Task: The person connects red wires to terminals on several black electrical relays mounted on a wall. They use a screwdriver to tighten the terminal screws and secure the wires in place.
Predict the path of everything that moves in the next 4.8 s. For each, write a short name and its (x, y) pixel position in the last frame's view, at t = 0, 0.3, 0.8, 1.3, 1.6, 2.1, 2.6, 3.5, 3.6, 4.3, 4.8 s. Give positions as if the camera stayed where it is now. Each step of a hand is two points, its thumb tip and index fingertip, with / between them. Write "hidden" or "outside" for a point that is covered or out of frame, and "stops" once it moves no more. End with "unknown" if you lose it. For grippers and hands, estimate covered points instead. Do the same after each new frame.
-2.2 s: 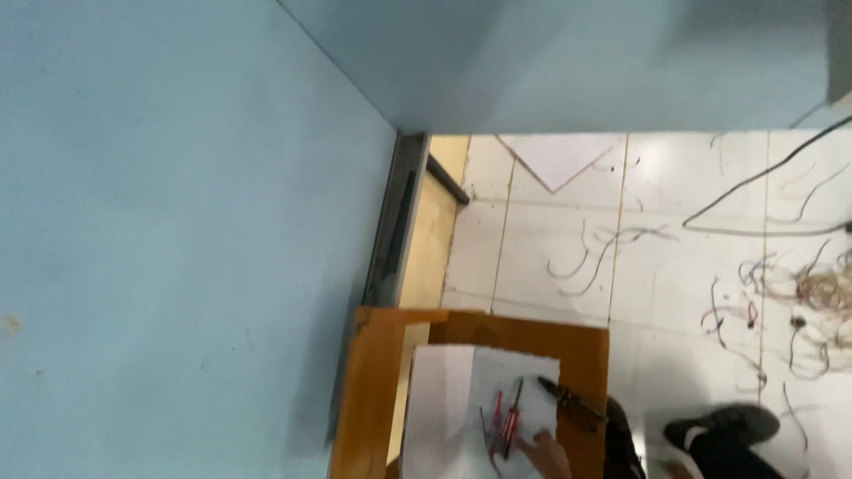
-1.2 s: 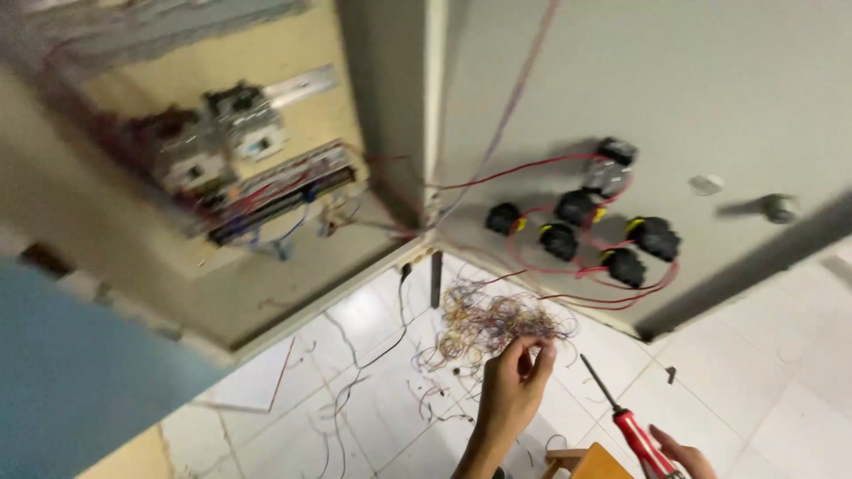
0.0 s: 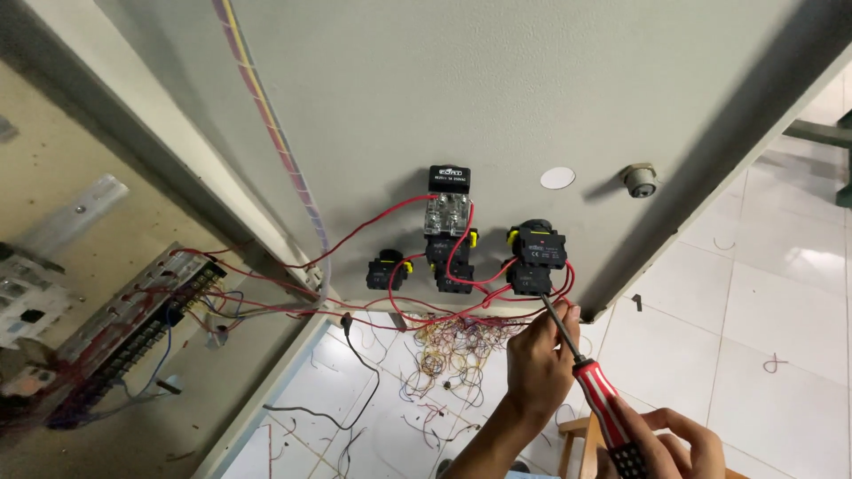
red, white and black screwdriver: (595, 386) (585, 382) (573, 379) (569, 375) (560, 372) (561, 377) (565, 379) (577, 368) (586, 388) (619, 435) (611, 460)
long red wire: (433, 323) (430, 323) (431, 316) (428, 316) (429, 314) (427, 317) (426, 319) (428, 327) (429, 329) (409, 362) (420, 362)
left hand: (574, 314)/(573, 312) (573, 316)/(572, 323) (574, 321)/(573, 336) (572, 320)/(579, 334) (566, 319)/(573, 322) (569, 323)/(572, 336) (569, 323)/(572, 338) (582, 372)/(578, 359) (571, 368)/(571, 356) (561, 421)/(564, 397) (566, 423)/(569, 412)
right hand: (614, 445)/(620, 396) (583, 444)/(595, 437) (551, 456)/(558, 443) (561, 475)/(546, 465) (528, 471)/(574, 465) (541, 474)/outside outside/(547, 463) outside (641, 472)/(659, 461) (582, 409)/(576, 403) (583, 435)/(583, 426)

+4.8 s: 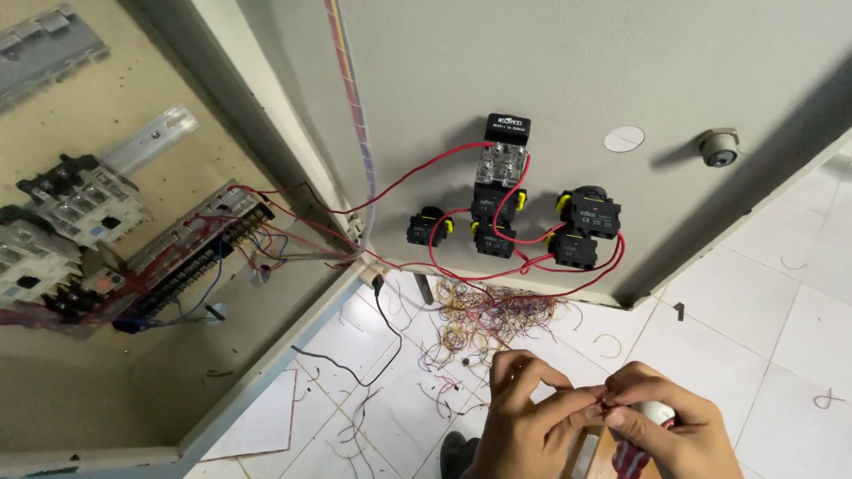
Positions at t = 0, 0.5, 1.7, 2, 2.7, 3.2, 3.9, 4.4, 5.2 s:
red, white and black screwdriver: (635, 450) (641, 433) (700, 424) (718, 452) (729, 435) (727, 437) (725, 441) (727, 430) (708, 418)
long red wire: (446, 333) (444, 340) (442, 354) (445, 354) (446, 350) (441, 349) (443, 355) (446, 345) (443, 332)
left hand: (597, 402)/(602, 391) (594, 412)/(608, 406) (620, 447)/(620, 439) (608, 448)/(609, 455) (618, 443)/(626, 438) (618, 454)/(623, 449) (614, 443)/(616, 449) (614, 426)/(615, 434) (615, 434)/(593, 447)
right hand: (610, 420)/(611, 411) (625, 411)/(621, 385) (656, 430)/(640, 421) (647, 431)/(640, 425) (657, 460)/(653, 438) (658, 455)/(651, 437) (661, 452)/(638, 424) (645, 425)/(649, 422) (654, 441)/(648, 428)

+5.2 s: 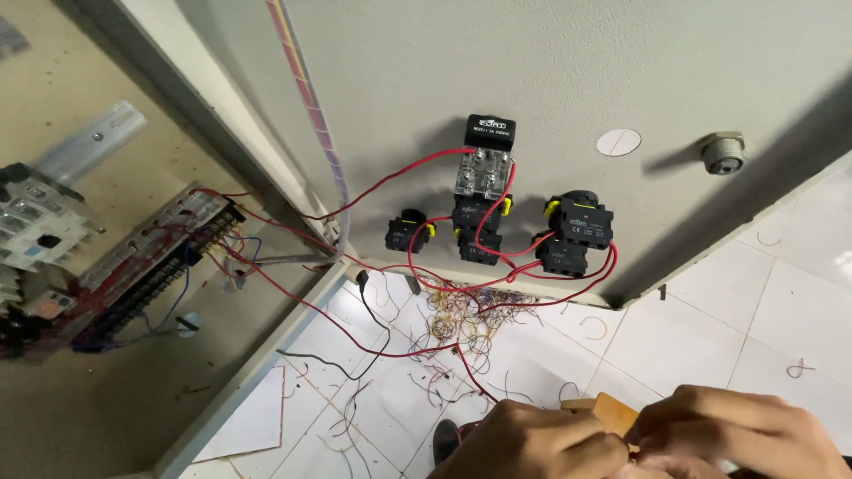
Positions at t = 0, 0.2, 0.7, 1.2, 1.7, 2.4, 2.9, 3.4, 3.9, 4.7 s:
red, white and black screwdriver: (705, 432) (700, 428) (710, 433) (696, 457) (722, 466) (685, 474) outside (619, 438) (610, 397) hidden
long red wire: (426, 351) (426, 349) (427, 350) (425, 339) (429, 353) (433, 355) (428, 350) (425, 343) (428, 333) (424, 305)
left hand: (610, 460)/(588, 475) (612, 454)/(590, 477) (602, 441)/(592, 460) (610, 434)/(573, 464) (601, 440)/(588, 449) (599, 451)/(585, 459) (606, 445)/(593, 470) (602, 371)/(598, 362) (612, 332)/(608, 321) (545, 266)/(570, 261)
right hand: (652, 469)/(646, 453) (643, 454)/(655, 446) (622, 459)/(619, 434) (636, 449)/(653, 464) (626, 460)/(629, 438) (631, 468)/(626, 441) (633, 428)/(638, 460) (589, 400)/(595, 380) (605, 340)/(605, 333) (613, 297)/(610, 284)

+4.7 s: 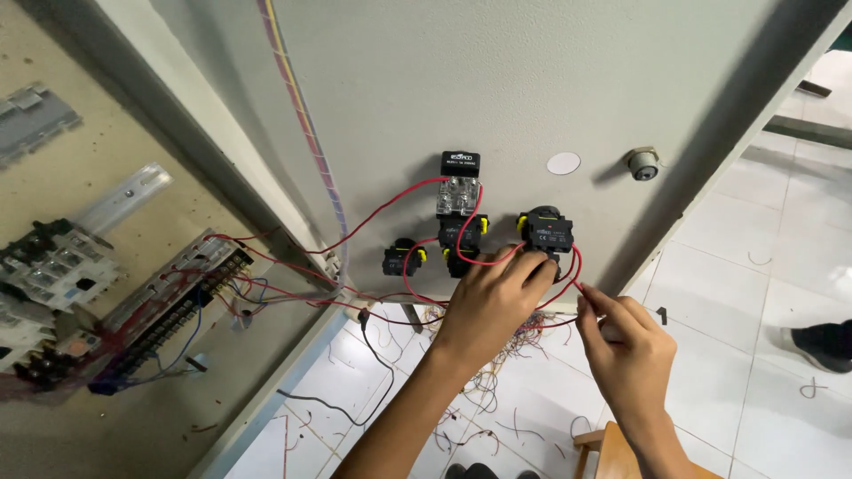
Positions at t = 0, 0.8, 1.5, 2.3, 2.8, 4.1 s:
long red wire: (419, 323) (410, 323) (407, 326) (406, 319) (407, 318) (388, 338)
left hand: (522, 277)/(542, 271) (530, 262)/(536, 275) stops
right hand: (586, 303)/(582, 291) (585, 302)/(584, 293) (578, 302)/(575, 290) (577, 290)/(573, 284) (579, 287)/(570, 281) outside/(634, 469)

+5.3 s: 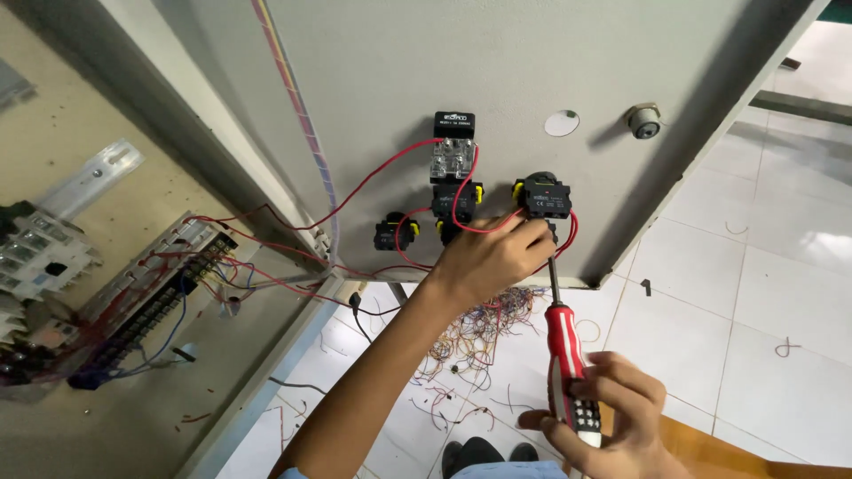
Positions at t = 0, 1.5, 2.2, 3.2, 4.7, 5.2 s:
red, white and black screwdriver: (564, 341) hidden (530, 361) hidden hidden hidden
long red wire: (386, 311) (386, 311) (380, 317) (450, 280) (400, 284) (401, 268)
left hand: (522, 226)/(530, 247) (527, 231)/(539, 240) (535, 238)/(533, 250) (543, 248)/(547, 251) stops

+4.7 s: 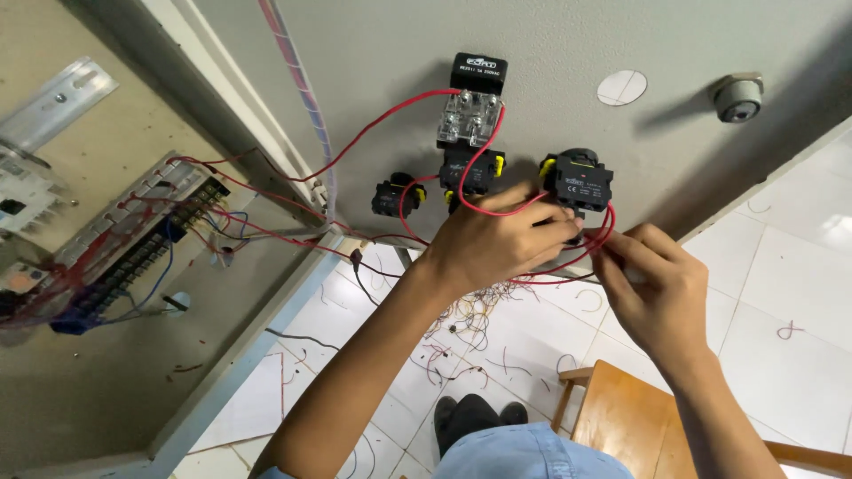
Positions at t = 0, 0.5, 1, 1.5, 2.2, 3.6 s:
red, white and black screwdriver: hidden hidden hidden (606, 305) (642, 285) (626, 281)
long red wire: (397, 275) (399, 266) (409, 263) (415, 285) (469, 263) (460, 231)
left hand: (565, 231)/(570, 230) (566, 226)/(568, 231) (567, 223)/(569, 229) (566, 224)/(575, 230) (567, 243)/(576, 236) (578, 246)/(576, 238)
right hand: (600, 249)/(597, 243) (612, 247)/(603, 241) (603, 248)/(600, 237) (595, 246)/(585, 259) (603, 257)/(598, 262) (602, 243)/(599, 241)

